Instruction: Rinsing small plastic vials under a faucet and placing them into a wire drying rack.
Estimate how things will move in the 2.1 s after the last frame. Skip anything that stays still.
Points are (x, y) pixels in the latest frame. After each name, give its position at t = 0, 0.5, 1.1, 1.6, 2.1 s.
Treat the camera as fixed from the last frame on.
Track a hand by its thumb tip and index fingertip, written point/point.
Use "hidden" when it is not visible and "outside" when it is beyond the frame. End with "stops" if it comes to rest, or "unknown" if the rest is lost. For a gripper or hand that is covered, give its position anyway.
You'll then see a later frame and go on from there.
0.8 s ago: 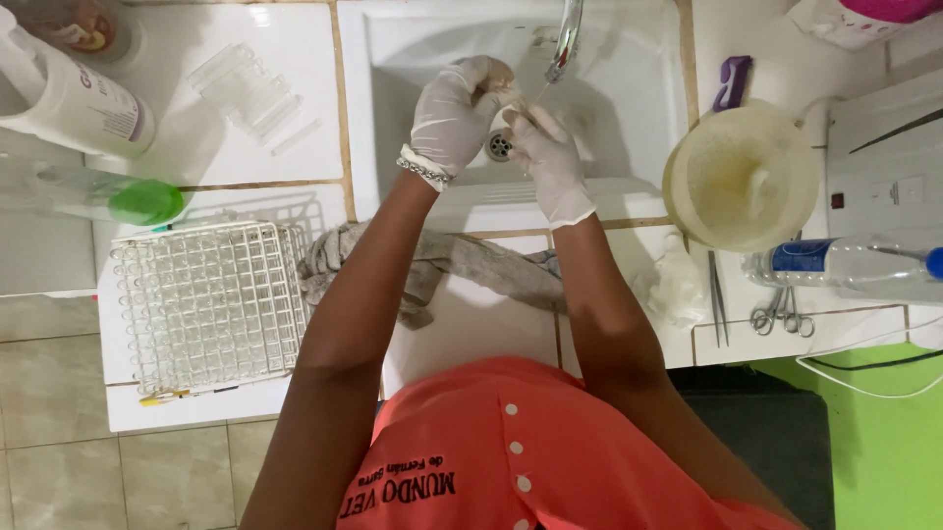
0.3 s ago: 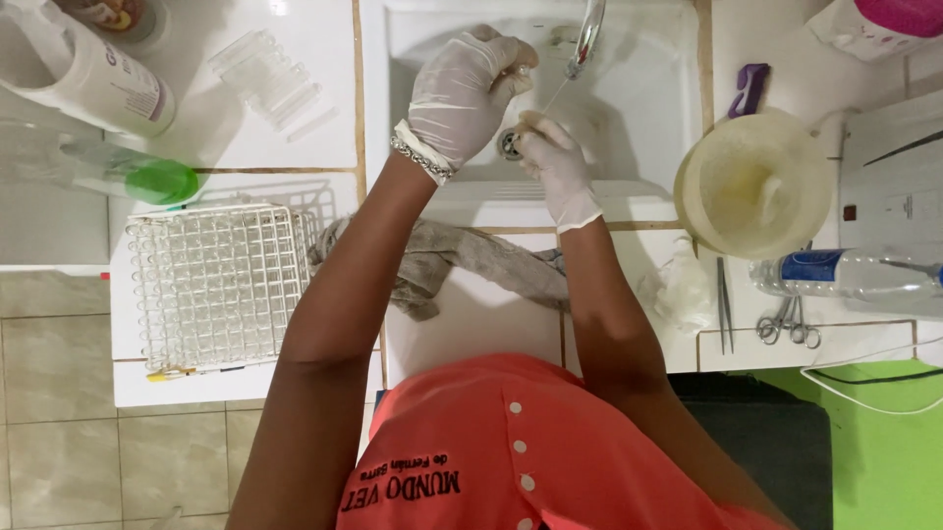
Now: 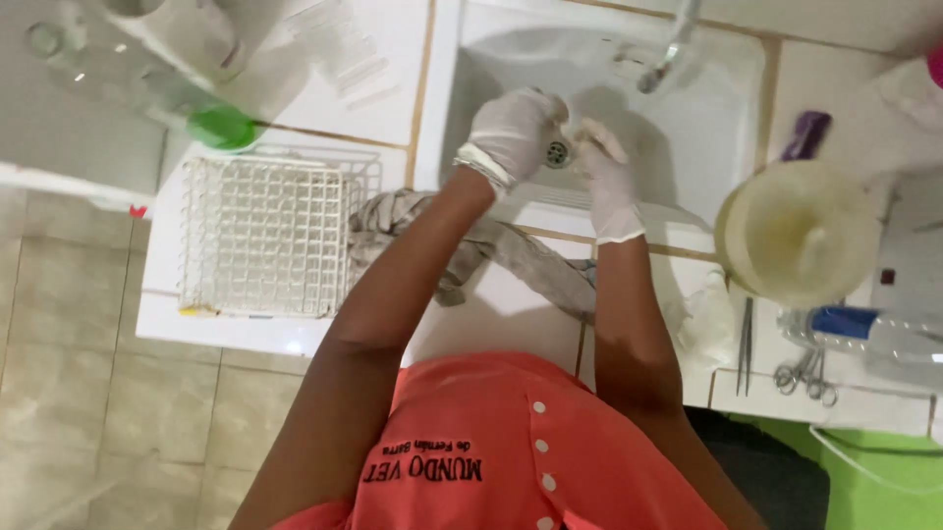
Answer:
small clear plastic vial: (566, 127) (424, 175) (282, 233) hidden hidden
left hand: (539, 119)/(571, 115) (425, 186)/(429, 179) (282, 235)/(288, 218) (300, 245)/(294, 238) (342, 120)/(347, 112)
right hand: (579, 143)/(585, 123) (561, 148)/(572, 127) (552, 154)/(559, 132) (545, 154)/(552, 133) (446, 115)/(431, 105)

